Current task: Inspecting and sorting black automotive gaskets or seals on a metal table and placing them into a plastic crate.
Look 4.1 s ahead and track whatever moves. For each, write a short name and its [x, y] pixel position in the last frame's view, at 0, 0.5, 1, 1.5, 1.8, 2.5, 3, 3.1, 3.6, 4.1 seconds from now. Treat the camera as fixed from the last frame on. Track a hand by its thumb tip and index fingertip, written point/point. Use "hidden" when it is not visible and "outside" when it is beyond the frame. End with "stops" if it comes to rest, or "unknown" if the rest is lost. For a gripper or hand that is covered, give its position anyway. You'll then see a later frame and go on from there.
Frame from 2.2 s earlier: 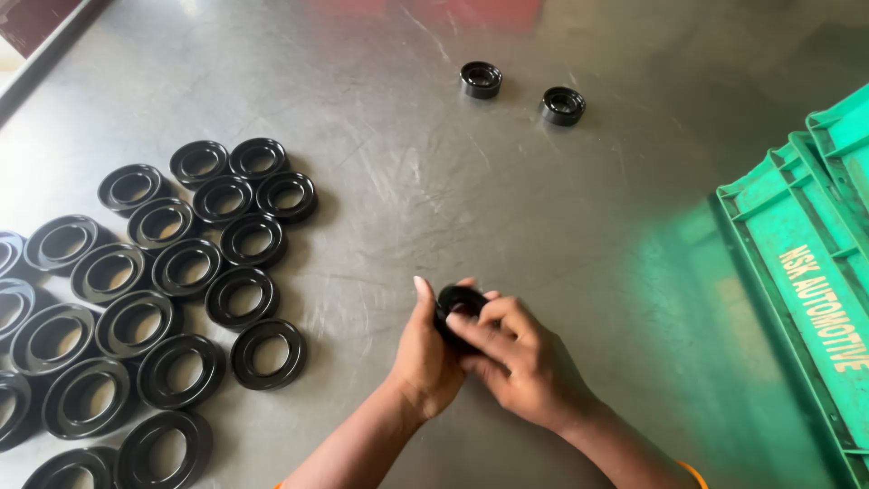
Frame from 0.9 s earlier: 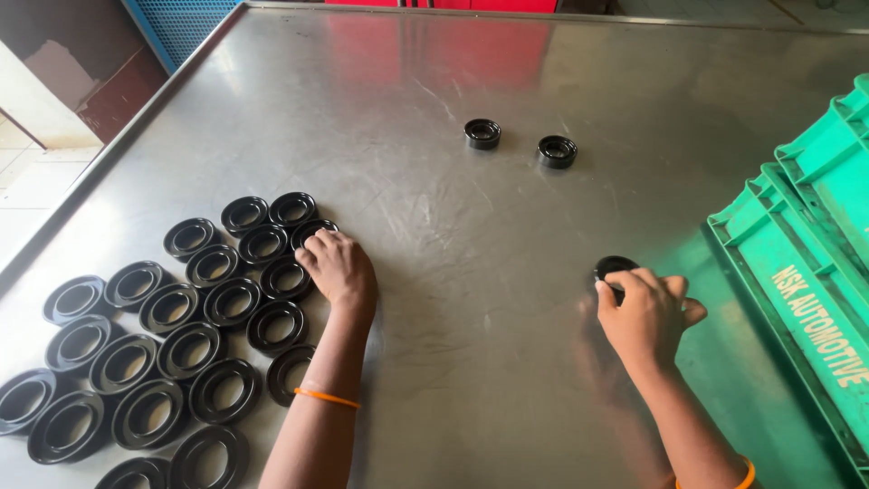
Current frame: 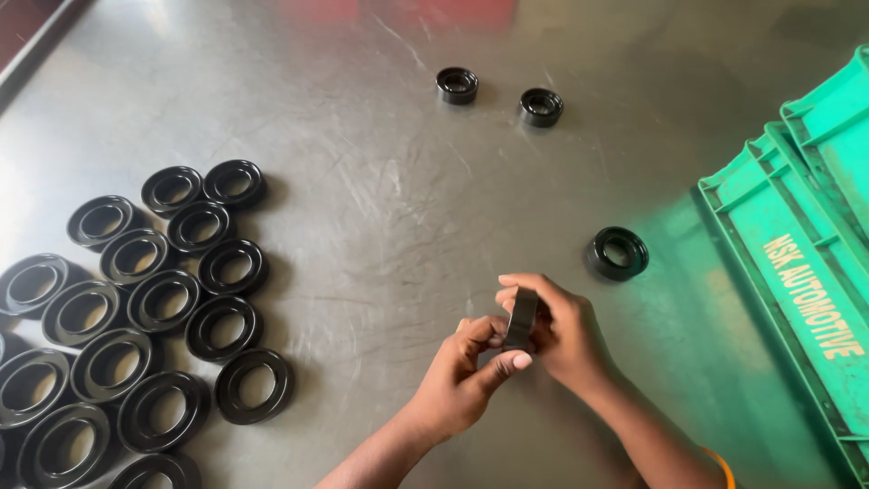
black rubber ring seal: [520, 321] [507, 316] [511, 318] [506, 329] [470, 318] [459, 346] [520, 292] [538, 278] [591, 268] [591, 268]
black rubber ring seal: [232, 268] [232, 268] [232, 268] [232, 268] [232, 268] [232, 268] [218, 293] [222, 294] [492, 297] [499, 315]
left hand: [522, 355]/[522, 345] [510, 351]/[519, 346] [510, 355]/[515, 341] [498, 340]/[509, 341] [421, 297]/[467, 302] [493, 356]/[456, 279] [250, 305]/[219, 297] [242, 319]/[234, 309] [489, 338]/[476, 324] [503, 350]/[500, 344]
right hand: [508, 322]/[509, 279] [516, 321]/[501, 277] [505, 328]/[497, 282] [499, 321]/[482, 300] [486, 328]/[480, 291] [514, 317]/[506, 320] [532, 289]/[546, 244] [549, 275]/[568, 239] [508, 316]/[499, 280] [511, 316]/[494, 291]

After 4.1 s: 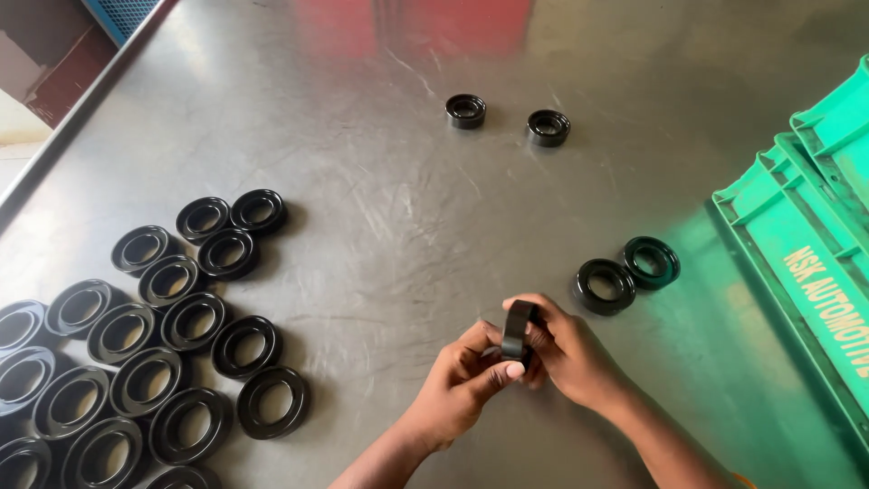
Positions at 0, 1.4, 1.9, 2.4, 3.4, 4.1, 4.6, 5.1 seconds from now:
black rubber ring seal: [517, 330] [511, 337] [466, 337] [487, 336] [590, 291] [608, 284] stops
black rubber ring seal: [246, 346] [246, 346] [246, 346] [246, 346] [346, 296] [522, 342] [521, 348] [530, 350]
left hand: [517, 364]/[515, 358] [518, 355]/[522, 347] [415, 295]/[480, 300] [517, 346]/[466, 265] [363, 309]/[346, 312] [530, 378]/[537, 368] [526, 376]/[531, 368] [534, 383]/[543, 372]
right hand: [529, 332]/[512, 306] [520, 324]/[505, 294] [485, 386]/[473, 354] [526, 342]/[524, 344] [599, 278]/[607, 265] [523, 343]/[515, 327] [538, 346]/[513, 303] [539, 354]/[519, 312]

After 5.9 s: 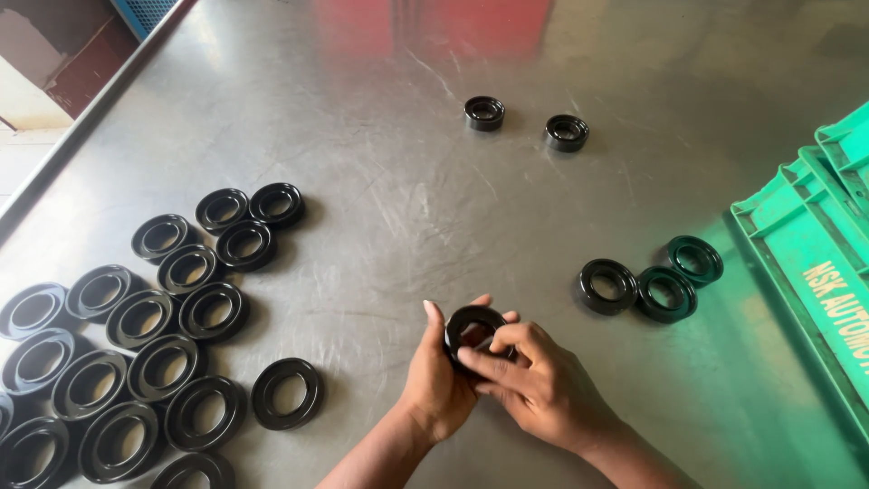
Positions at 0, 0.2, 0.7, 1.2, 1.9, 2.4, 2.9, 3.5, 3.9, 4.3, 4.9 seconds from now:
black rubber ring seal: [475, 338] [476, 342] [483, 355] [532, 305] [610, 282] stops
black rubber ring seal: [287, 393] [287, 393] [287, 393] [353, 347] [437, 290] [524, 329] [533, 335] [533, 332] [510, 321] [499, 340] [498, 333]
left hand: [426, 302]/[483, 302] [417, 304]/[495, 304] [514, 362]/[482, 304] [367, 351]/[313, 374] [437, 308]/[427, 299] [532, 367]/[535, 347] [533, 355]/[538, 355] [540, 363]/[538, 358] [467, 306]/[511, 321] [448, 301]/[511, 314] [518, 351]/[493, 284]
right hand: [479, 389]/[464, 356] [524, 374]/[509, 336] [509, 340]/[514, 318] [542, 298]/[555, 270] [526, 289]/[523, 266] [531, 320]/[518, 293] [533, 332]/[520, 300] [530, 338]/[519, 303] [516, 323]/[513, 297] [526, 361]/[511, 325] [517, 335]/[524, 319]

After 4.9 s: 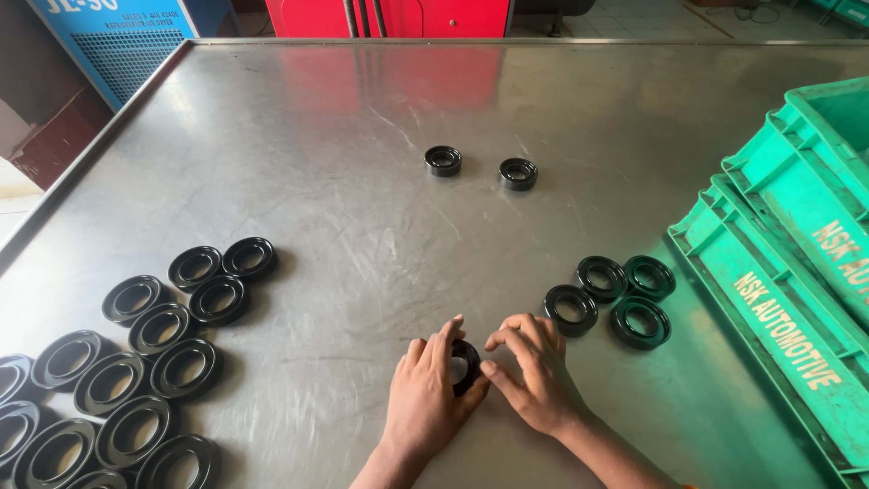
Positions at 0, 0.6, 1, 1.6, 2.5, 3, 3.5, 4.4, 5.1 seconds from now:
black rubber ring seal: [460, 367] [514, 317] [553, 299] [570, 304] stops
black rubber ring seal: [248, 258] [248, 258] [270, 263] [494, 367] [493, 357] [492, 364] [440, 363] [476, 353] [531, 319]
black rubber ring seal: [219, 299] [219, 299] [219, 299] [219, 299] [219, 299] [219, 299] [219, 299] [219, 299] [481, 359]
left hand: [486, 381]/[456, 317] [352, 289]/[310, 249] [292, 270]/[284, 266] [489, 374]/[504, 370] [498, 389]/[494, 385] [475, 369]/[489, 370] [381, 334]/[456, 329] [291, 304]/[267, 272] [487, 390]/[484, 383]
right hand: [482, 366]/[490, 349] [531, 308]/[542, 280] [564, 287]/[563, 271] [502, 347]/[484, 326] [498, 356]/[483, 333] [497, 339]/[488, 318] [479, 407]/[460, 368] [494, 341]/[500, 311] [487, 359]/[471, 349]

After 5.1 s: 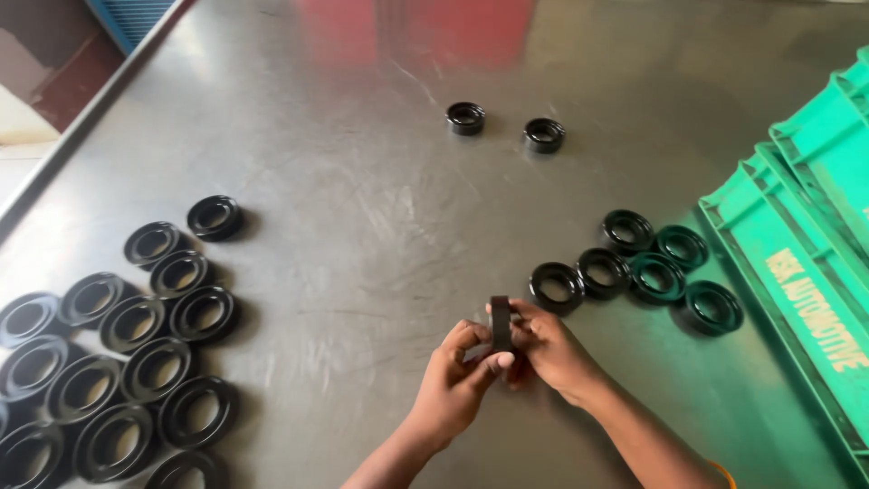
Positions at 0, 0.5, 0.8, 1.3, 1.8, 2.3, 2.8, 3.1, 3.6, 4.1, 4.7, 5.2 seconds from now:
black rubber ring seal: [555, 287] [555, 287] [555, 287] [555, 287] [555, 287] [555, 287] [553, 268] [552, 260] [578, 243] [567, 250] stops
black rubber ring seal: [500, 325] [504, 347] [509, 351] [504, 345] [461, 340] [473, 358] [492, 312] [515, 289] [546, 276] [545, 283] stops
black rubber ring seal: [213, 217] [213, 217] [213, 217] [213, 217] [213, 217] [213, 217] [213, 217] [223, 203] [342, 210] [483, 320] [492, 322] [493, 327]
left hand: [505, 355]/[502, 349] [499, 362]/[502, 366] [506, 374]/[503, 370] [507, 375]/[505, 366] [424, 305]/[477, 307] [449, 320]/[484, 327] [489, 350]/[461, 263] [247, 208]/[202, 180] [351, 226]/[348, 223] [484, 340]/[493, 336] [495, 356]/[495, 346] [501, 359]/[500, 345]
right hand: [506, 326]/[490, 315] [515, 323]/[486, 310] [518, 336]/[491, 314] [513, 346]/[497, 325] [490, 367]/[467, 336] [511, 419]/[455, 386] [502, 302]/[505, 271] [525, 276]/[537, 233] [563, 265]/[585, 228] [495, 301]/[481, 282] [501, 314]/[488, 294] [494, 337]/[485, 302]

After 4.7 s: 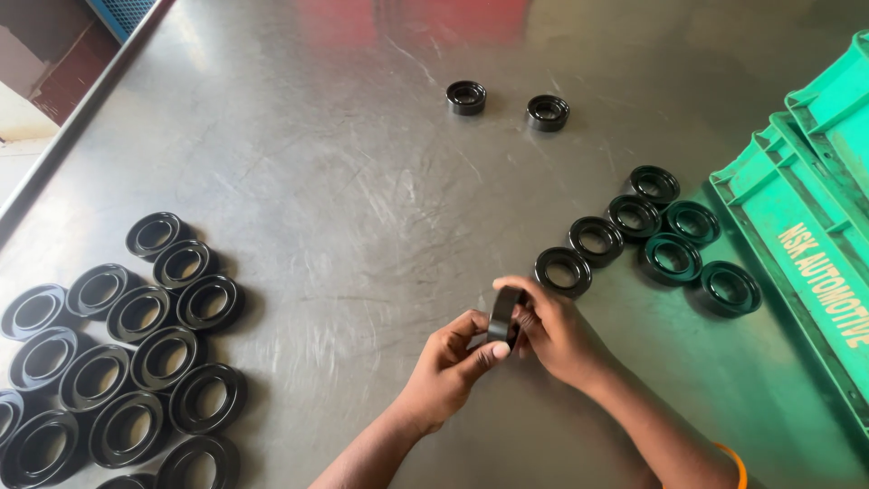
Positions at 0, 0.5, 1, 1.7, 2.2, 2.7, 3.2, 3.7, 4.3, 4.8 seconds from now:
black rubber ring seal: [561, 272] [561, 272] [561, 272] [561, 272] [546, 283] [597, 293] [667, 307] stops
black rubber ring seal: [505, 315] [504, 323] [479, 322] [472, 330] [490, 325] [549, 267] [604, 282] stops
black rubber ring seal: [208, 302] [208, 302] [208, 302] [208, 302] [208, 302] [206, 285] [493, 290] [510, 331] [509, 329] [507, 320]
left hand: [506, 349]/[506, 339] [513, 353]/[511, 339] [434, 300]/[490, 314] [483, 336]/[473, 297] [406, 311]/[366, 256] [255, 290]/[249, 270] [489, 312]/[491, 298] [506, 356]/[511, 344] stops
right hand: [511, 306]/[498, 286] [504, 330]/[494, 294] [495, 328]/[489, 292] [494, 372]/[507, 373] [500, 296]/[520, 266] [582, 255]/[571, 226] [499, 289]/[484, 287] [517, 323]/[492, 295] [514, 327]/[495, 286] [504, 339]/[490, 306]

